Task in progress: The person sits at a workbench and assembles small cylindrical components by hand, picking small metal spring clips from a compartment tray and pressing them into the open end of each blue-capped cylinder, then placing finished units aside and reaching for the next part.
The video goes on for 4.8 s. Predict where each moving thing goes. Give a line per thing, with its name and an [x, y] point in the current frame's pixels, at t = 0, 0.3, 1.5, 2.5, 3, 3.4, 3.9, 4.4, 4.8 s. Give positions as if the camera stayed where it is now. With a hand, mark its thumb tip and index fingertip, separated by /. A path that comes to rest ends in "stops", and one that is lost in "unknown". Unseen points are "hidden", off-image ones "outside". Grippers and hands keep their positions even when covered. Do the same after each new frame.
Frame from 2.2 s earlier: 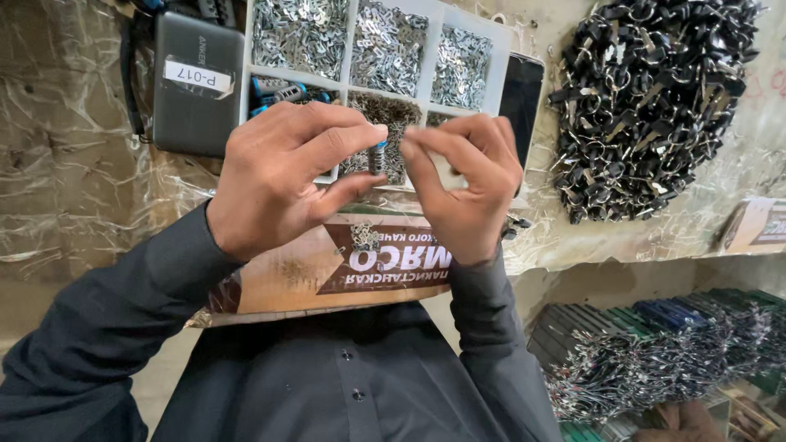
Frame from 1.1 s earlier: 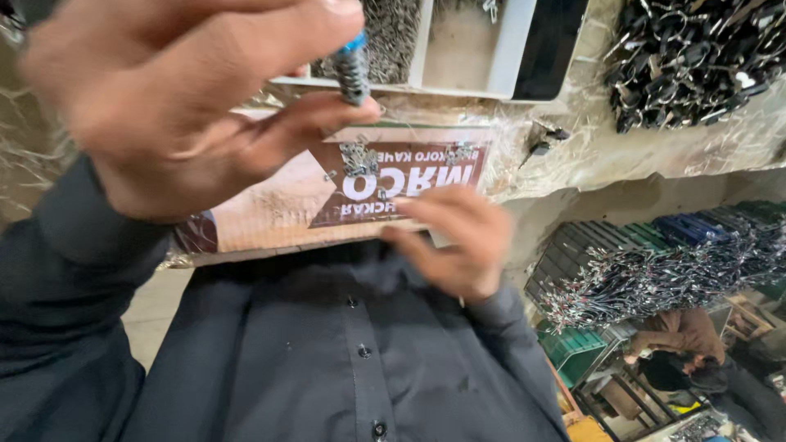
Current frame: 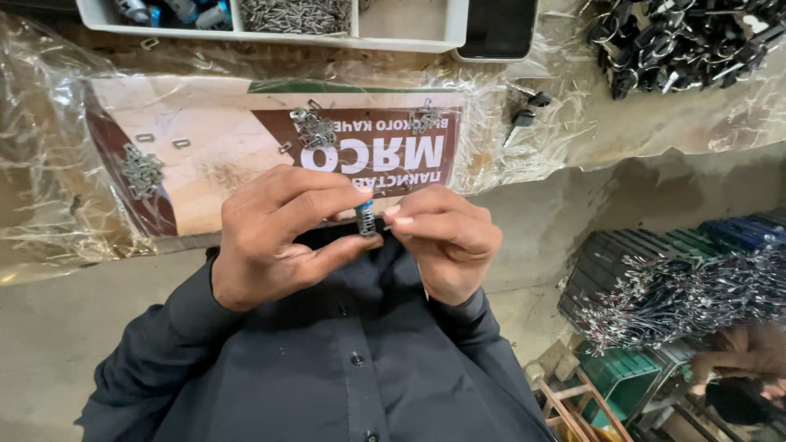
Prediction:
blue-capped metal lock cylinder: [366, 217] [373, 219] [376, 185] [363, 168] hidden hidden hidden hidden hidden
bunch of black-headed keys: [526, 112] [526, 112] [526, 112] [396, 162] hidden hidden hidden hidden hidden
left hand: [369, 237]/[358, 192] [378, 240]/[368, 191] [366, 193]/[370, 171] [363, 181]/[343, 146] [298, 168]/[224, 123] [270, 123]/[241, 93] [249, 132]/[215, 95] [299, 124]/[277, 88] [309, 114]/[294, 81]
right hand: [394, 228]/[404, 218] [396, 222]/[423, 203] [537, 122]/[553, 110] [395, 166]/[402, 142] outside [399, 135]/outside outside [454, 257]/[456, 243] [432, 232]/[438, 224]

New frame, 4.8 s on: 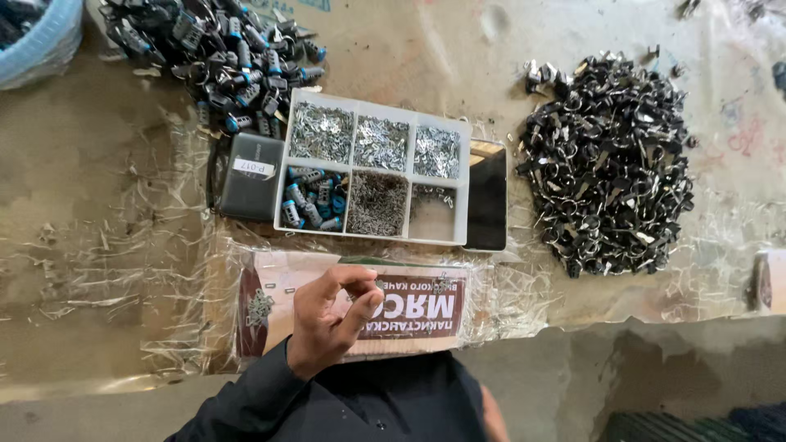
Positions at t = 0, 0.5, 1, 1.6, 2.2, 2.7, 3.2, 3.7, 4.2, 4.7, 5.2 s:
left hand: [376, 294]/[370, 274] [376, 289]/[371, 268] [316, 435]/[324, 429] [262, 390]/[250, 382] [372, 436]/[369, 405] [380, 411]/[389, 403] [390, 414]/[389, 425] [389, 410]/[385, 416] [362, 420]/[368, 422] [351, 428]/[380, 389] [341, 429]/[362, 407]
right hand: [445, 397]/[450, 389] [442, 379]/[445, 368] [434, 392]/[436, 380] [439, 393]/[445, 374] [398, 381]/[427, 362] [410, 371]/[430, 358] [383, 382]/[392, 360] [389, 377]/[410, 350] [369, 397]/[391, 360] [343, 359]/[369, 316] [371, 315]/[379, 285]

